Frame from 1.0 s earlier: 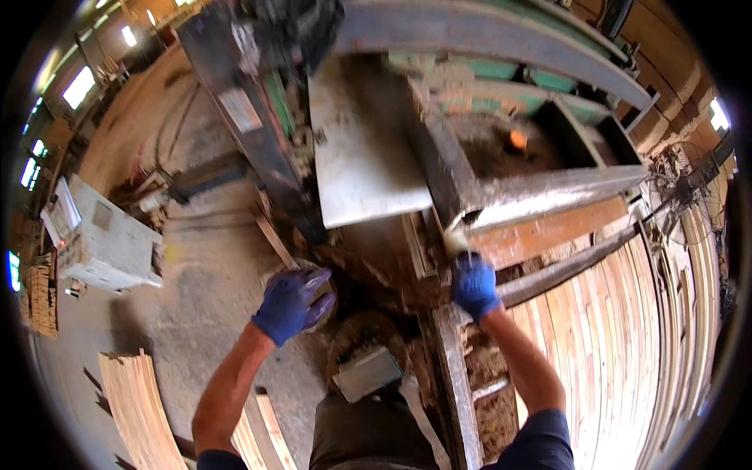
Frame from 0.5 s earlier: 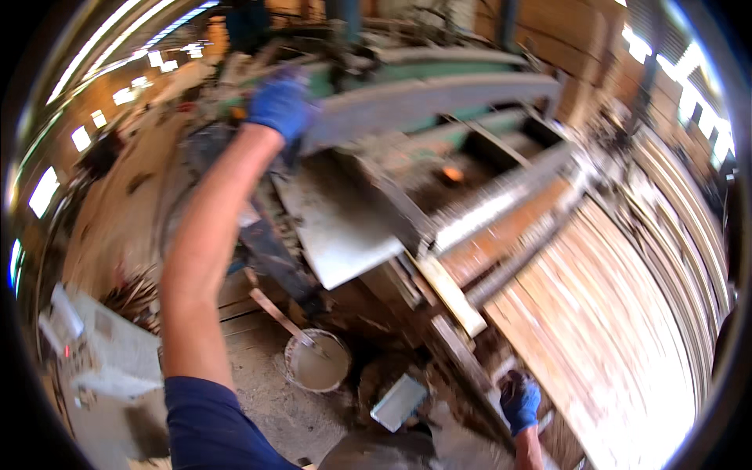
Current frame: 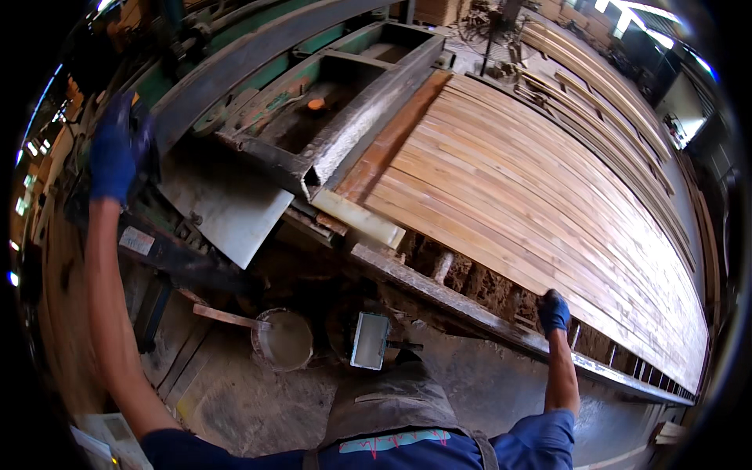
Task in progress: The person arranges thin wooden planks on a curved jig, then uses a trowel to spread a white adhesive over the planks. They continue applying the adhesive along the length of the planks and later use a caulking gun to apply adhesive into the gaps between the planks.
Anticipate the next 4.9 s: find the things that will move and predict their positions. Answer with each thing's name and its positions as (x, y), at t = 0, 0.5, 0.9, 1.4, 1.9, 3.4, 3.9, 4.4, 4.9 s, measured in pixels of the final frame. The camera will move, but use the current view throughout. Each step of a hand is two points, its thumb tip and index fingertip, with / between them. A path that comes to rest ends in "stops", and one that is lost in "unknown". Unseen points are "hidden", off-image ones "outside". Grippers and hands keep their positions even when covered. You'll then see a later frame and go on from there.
layer of thin wooden planks laid edge to edge: (535, 211) (581, 239) (580, 226) (515, 231) (379, 286) hidden hidden hidden hidden
left hand: (141, 115)/(131, 91) (307, 403)/(307, 399) (293, 408)/(298, 408) outside outside/(271, 467) (110, 375)/(112, 375) (66, 304)/(68, 303) (72, 280)/(73, 278) (55, 242)/(56, 242)
right hand: (537, 297)/(545, 298) (501, 273)/(502, 270) (521, 296)/(523, 297) (539, 282)/(545, 281) (312, 390)/(314, 386) (91, 296)/(96, 297) (103, 267)/(104, 267) (73, 215)/(74, 216) (84, 213)/(86, 212)

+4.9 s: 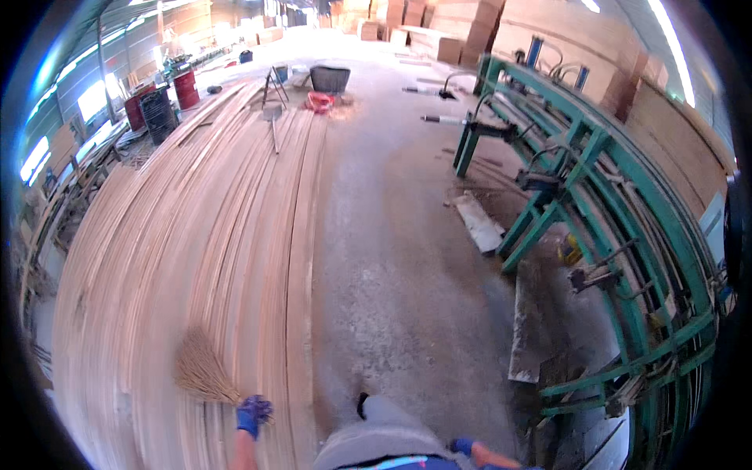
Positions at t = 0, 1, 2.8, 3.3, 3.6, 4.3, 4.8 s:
large glued wooden panel: hidden (487, 84) (487, 84) (487, 84) (487, 84) (483, 82) (500, 93)
left hand: (259, 403)/(264, 405) (300, 207)/(296, 208) (395, 95)/(395, 97) (430, 88)/(432, 91) (463, 79)/(464, 83) stops
right hand: (447, 453)/(449, 451) (363, 132)/(363, 135) (444, 103)/(442, 105) (459, 103)/(457, 103) (479, 112)/(480, 114) (509, 108)/(509, 111) (501, 104)/(501, 106)

